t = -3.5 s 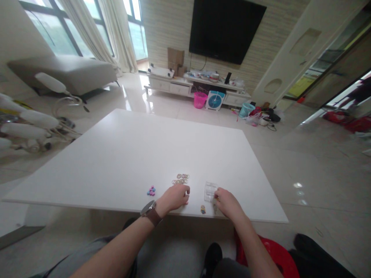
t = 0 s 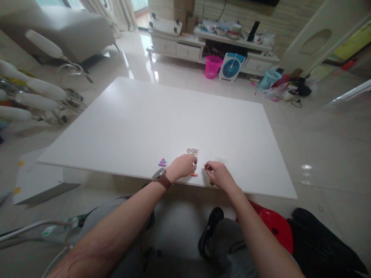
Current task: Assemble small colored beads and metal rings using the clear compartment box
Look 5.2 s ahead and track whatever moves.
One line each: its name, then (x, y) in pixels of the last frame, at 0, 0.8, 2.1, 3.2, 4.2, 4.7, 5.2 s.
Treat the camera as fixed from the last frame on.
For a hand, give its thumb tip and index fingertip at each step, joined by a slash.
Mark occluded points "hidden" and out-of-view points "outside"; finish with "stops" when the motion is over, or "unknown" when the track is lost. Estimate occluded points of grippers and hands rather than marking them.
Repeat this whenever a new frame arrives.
small green bead: (205, 168) (198, 167) (196, 170) hidden hidden (195, 171) (195, 171)
small yellow-green bead: hidden hidden hidden hidden (222, 167) (225, 166) (196, 165)
right hand: (208, 170)/(205, 171) (199, 166)/(199, 168) (201, 169)/(197, 171) (219, 161)/(216, 160) (224, 168)/(222, 170) (227, 167)/(226, 168) (198, 166)/(197, 169)

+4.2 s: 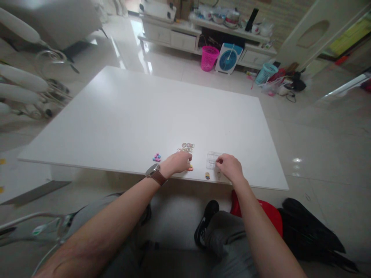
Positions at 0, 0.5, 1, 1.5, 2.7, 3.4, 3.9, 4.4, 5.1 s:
small yellow-green bead: (217, 161) (220, 160) (191, 160) stops
left hand: (187, 163)/(190, 163) (184, 161)/(187, 162) (182, 159)/(184, 160) stops
right hand: (219, 162)/(217, 164) (222, 161)/(221, 162) (193, 161)/(192, 163) (192, 162)/(189, 164) (192, 162)/(189, 164) (207, 158)/(205, 146) (213, 164)/(211, 149) (214, 164)/(210, 150) (213, 165)/(208, 151)

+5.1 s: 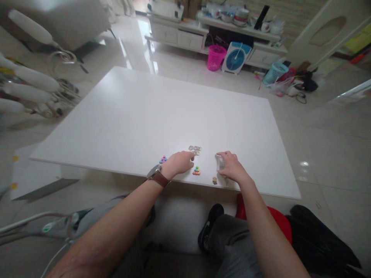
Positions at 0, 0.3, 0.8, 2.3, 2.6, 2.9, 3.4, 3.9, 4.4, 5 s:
clear compartment box: (221, 164) (221, 164) (222, 164) (213, 165) (210, 165) (210, 164) (211, 166) (210, 164) (190, 166) (173, 165)
left hand: (190, 163)/(192, 162) (190, 163)/(192, 162) (190, 163)/(192, 163) (176, 146)/(177, 146) (165, 149)/(169, 148) (166, 159)/(168, 155) (167, 163)/(171, 164) (172, 162)/(175, 163) (158, 159)/(161, 160) (149, 162)/(156, 156)
right hand: (222, 170)/(217, 156) (222, 170)/(216, 156) (222, 170)/(216, 157) (215, 170)/(208, 156) (210, 172)/(203, 156) (212, 173)/(207, 152) (215, 175)/(211, 156) (215, 171)/(207, 154) (193, 172)/(190, 150) (172, 174)/(169, 154)

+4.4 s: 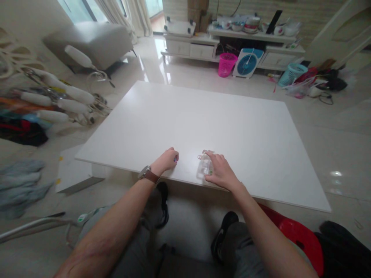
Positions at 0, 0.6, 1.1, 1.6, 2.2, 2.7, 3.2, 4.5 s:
clear compartment box: (205, 169) (188, 167) stops
small pink bead: hidden hidden hidden (167, 155) (157, 158) (153, 162) (167, 166) (167, 147)
left hand: (174, 161)/(177, 162) (166, 164)/(173, 158) (169, 163)/(169, 162) (165, 160)/(169, 160) (160, 159)/(158, 158) (157, 164)/(156, 160) (168, 170)/(171, 168) (170, 149)/(167, 146)
right hand: (208, 174)/(205, 153) (188, 176)/(185, 157) (197, 181)/(194, 162) (219, 192)/(218, 174) outside unknown

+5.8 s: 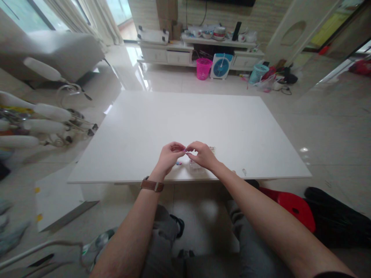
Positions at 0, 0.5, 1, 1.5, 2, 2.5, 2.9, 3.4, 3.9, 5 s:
right hand: (188, 153)/(186, 154) (187, 152)/(187, 153) (187, 149)/(187, 150) (187, 148)/(189, 147) (186, 148)/(188, 147) stops

